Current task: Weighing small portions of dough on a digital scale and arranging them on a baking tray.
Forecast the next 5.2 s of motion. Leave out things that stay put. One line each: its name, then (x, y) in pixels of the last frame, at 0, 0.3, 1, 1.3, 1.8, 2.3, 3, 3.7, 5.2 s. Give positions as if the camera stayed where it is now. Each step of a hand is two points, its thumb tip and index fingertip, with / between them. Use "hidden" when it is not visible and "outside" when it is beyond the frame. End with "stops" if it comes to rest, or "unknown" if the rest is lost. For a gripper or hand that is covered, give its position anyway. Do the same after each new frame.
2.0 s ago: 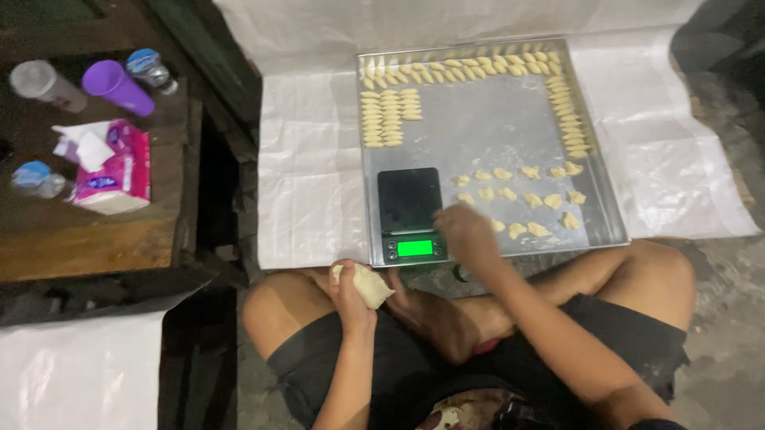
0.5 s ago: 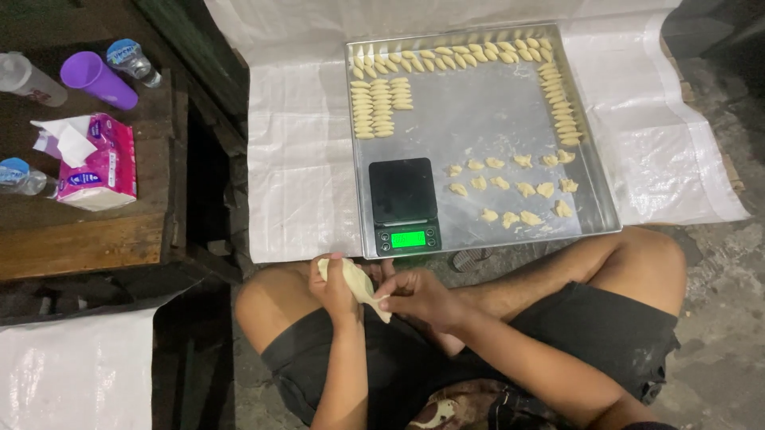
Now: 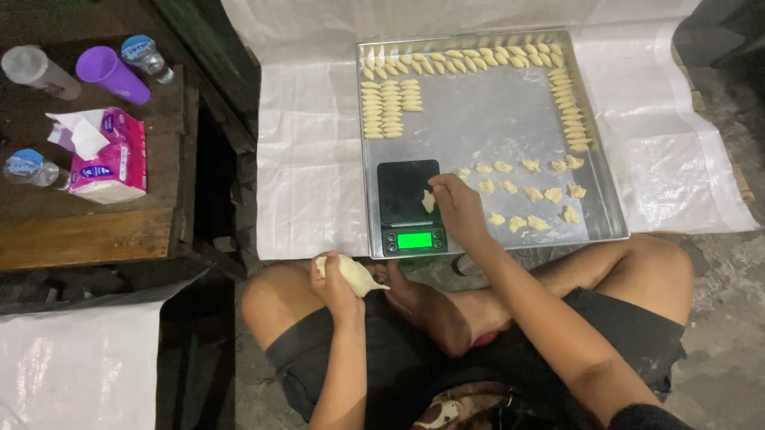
small dough piece: (428, 201) (414, 209) (416, 205) (416, 205) (416, 205) (414, 207) (412, 212) (410, 215) (478, 220)
left hand: (332, 248)/(331, 253) (335, 248)/(335, 255) (336, 250)/(336, 254) (339, 248)/(339, 255) (335, 250)/(335, 253) (331, 251)/(334, 255) (333, 249)/(335, 257) (334, 250)/(336, 257) (334, 252)/(354, 253)
right hand: (438, 189)/(431, 184) (419, 200)/(423, 186) (382, 289)/(381, 275) (382, 290)/(383, 278) (389, 288)/(388, 286) (425, 208)/(422, 205) (417, 208)/(419, 210) (409, 224)/(409, 210) (380, 297)/(382, 269)

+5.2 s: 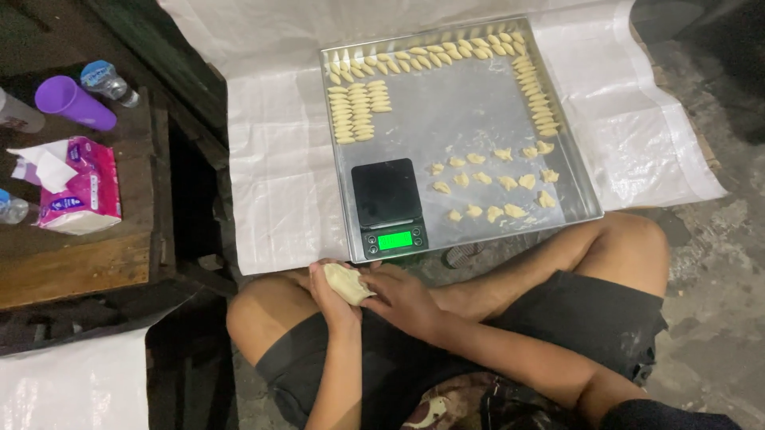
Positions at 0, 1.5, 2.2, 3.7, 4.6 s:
large dough lump: (345, 283) (335, 272) (327, 274) (367, 291) (380, 287)
small dough piece: hidden (397, 198) (384, 201) (386, 237) (390, 257)
left hand: (310, 261)/(331, 260) (324, 250)/(315, 253) (278, 274)/(314, 248) (339, 255)/(368, 237) (366, 254)/(380, 263)
right hand: (359, 301)/(359, 274) (405, 196)/(400, 183) (372, 323)/(364, 320) (383, 251)/(382, 234) (389, 269)/(385, 256)

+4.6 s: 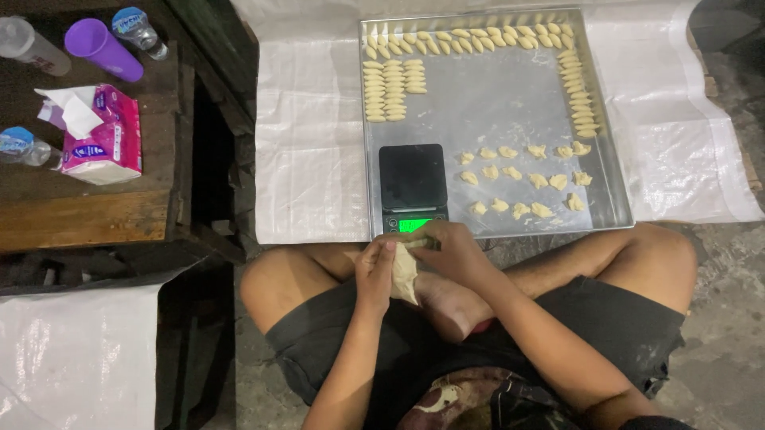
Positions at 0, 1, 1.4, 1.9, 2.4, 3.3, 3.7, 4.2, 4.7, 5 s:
large dough lump: (403, 272) (365, 265) (361, 265) (358, 266) (355, 266) (353, 264) (349, 270) stops
small dough piece: (415, 242) (431, 186) (417, 176) (425, 181) (425, 181) (425, 181) (425, 181) (425, 181) (417, 184) (417, 184)
left hand: (393, 237)/(406, 248) (333, 230)/(346, 240) (329, 231)/(346, 221) (310, 238)/(349, 243) (319, 237)/(343, 238) (306, 242)/(339, 244) stops
right hand: (413, 255)/(410, 241) (429, 185)/(432, 184) (422, 181)/(420, 178) (427, 244)/(426, 240) (404, 287)/(397, 278) (404, 285)/(397, 277) (441, 195)/(443, 197) (430, 184)/(434, 180) (434, 218)/(430, 211) (372, 288)/(373, 274)

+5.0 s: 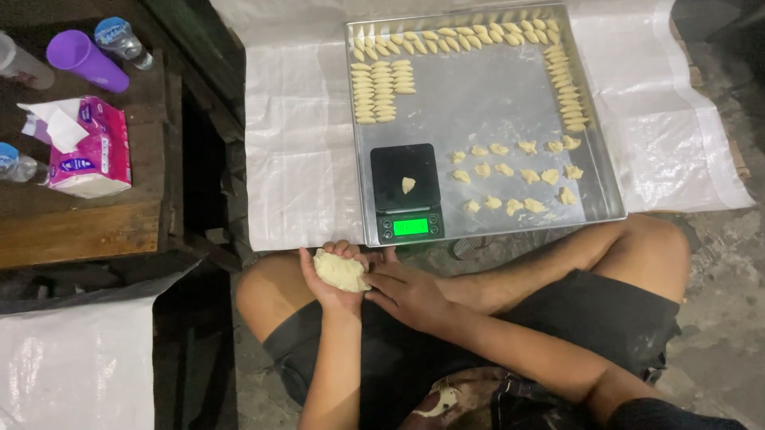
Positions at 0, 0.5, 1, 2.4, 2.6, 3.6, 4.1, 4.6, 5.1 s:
large dough lump: (339, 271) (338, 272) (337, 273) (337, 272) (337, 270) (349, 268) (353, 265) (316, 266) (336, 265)
small dough piece: (408, 184) (408, 184) (402, 189) (451, 181) (447, 146) (440, 150) stops
small dough piece: hidden hidden hidden hidden hidden hidden hidden (409, 244) (405, 188)
left hand: (300, 250)/(327, 251) (300, 252)/(325, 253) (300, 252)/(323, 253) (300, 249)/(324, 252) (300, 249)/(324, 252) (304, 250)/(334, 250) (323, 242)/(334, 247) (275, 240)/(295, 249) (304, 235)/(314, 247)
right hand: (364, 292)/(364, 277) (362, 290)/(373, 288) (405, 196)/(410, 186) (462, 184)/(455, 176) (456, 148)/(450, 144) (376, 298)/(376, 257) (370, 279)/(367, 265) (413, 260)/(400, 245) (414, 188)/(413, 176)

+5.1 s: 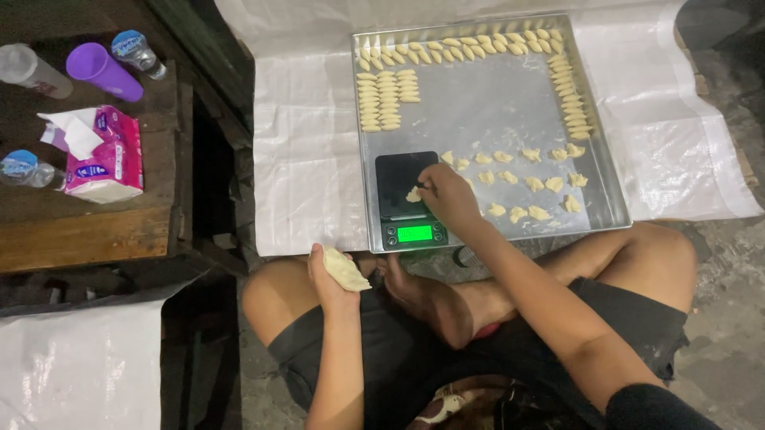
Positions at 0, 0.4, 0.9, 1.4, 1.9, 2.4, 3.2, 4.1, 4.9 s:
large dough lump: (344, 270) (346, 269) (335, 273) (338, 271) (338, 270) (342, 270) (386, 267) (423, 291) (393, 274)
small dough piece: (414, 195) (415, 196) (415, 196) (430, 209) (457, 177) stops
left hand: (313, 240)/(323, 252) (315, 242)/(326, 251) (300, 248)/(319, 253) (307, 245)/(324, 251) (306, 245)/(325, 251) (310, 245)/(328, 252) (358, 262)/(340, 236) (440, 293)/(425, 289) (415, 268)/(391, 272)
right hand: (423, 194)/(422, 182) (363, 302)/(366, 287) (437, 188)/(437, 183) (426, 214)/(425, 201) (463, 178)/(460, 172) (485, 193)/(480, 182) (405, 282)/(412, 261) (433, 290)/(430, 275) (488, 214)/(485, 205)

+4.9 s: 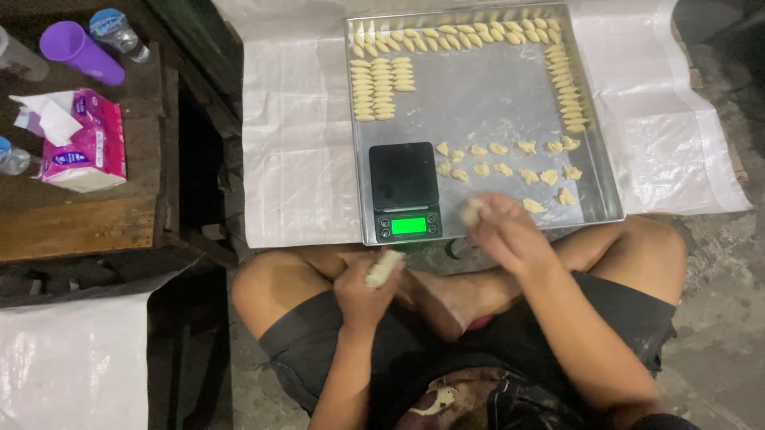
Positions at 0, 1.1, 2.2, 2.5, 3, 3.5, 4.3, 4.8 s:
large dough lump: (382, 270) (361, 264) (395, 285) (401, 287) (387, 278) (391, 276) (365, 270) (357, 268)
small dough piece: (471, 213) (409, 177) stops
left hand: (405, 263)/(381, 268) (379, 249)/(359, 254) (417, 282)/(402, 278) (419, 290)/(404, 282) (410, 278)/(392, 267) (411, 276)/(392, 263) (376, 255)/(365, 259) (364, 248)/(354, 258)
right hand: (477, 208)/(474, 199) (415, 284)/(412, 276) (422, 278)/(414, 265) (422, 285)/(419, 277) (441, 185)/(436, 186) (436, 180)/(434, 181) (416, 272)/(417, 277) (415, 277)/(416, 273)

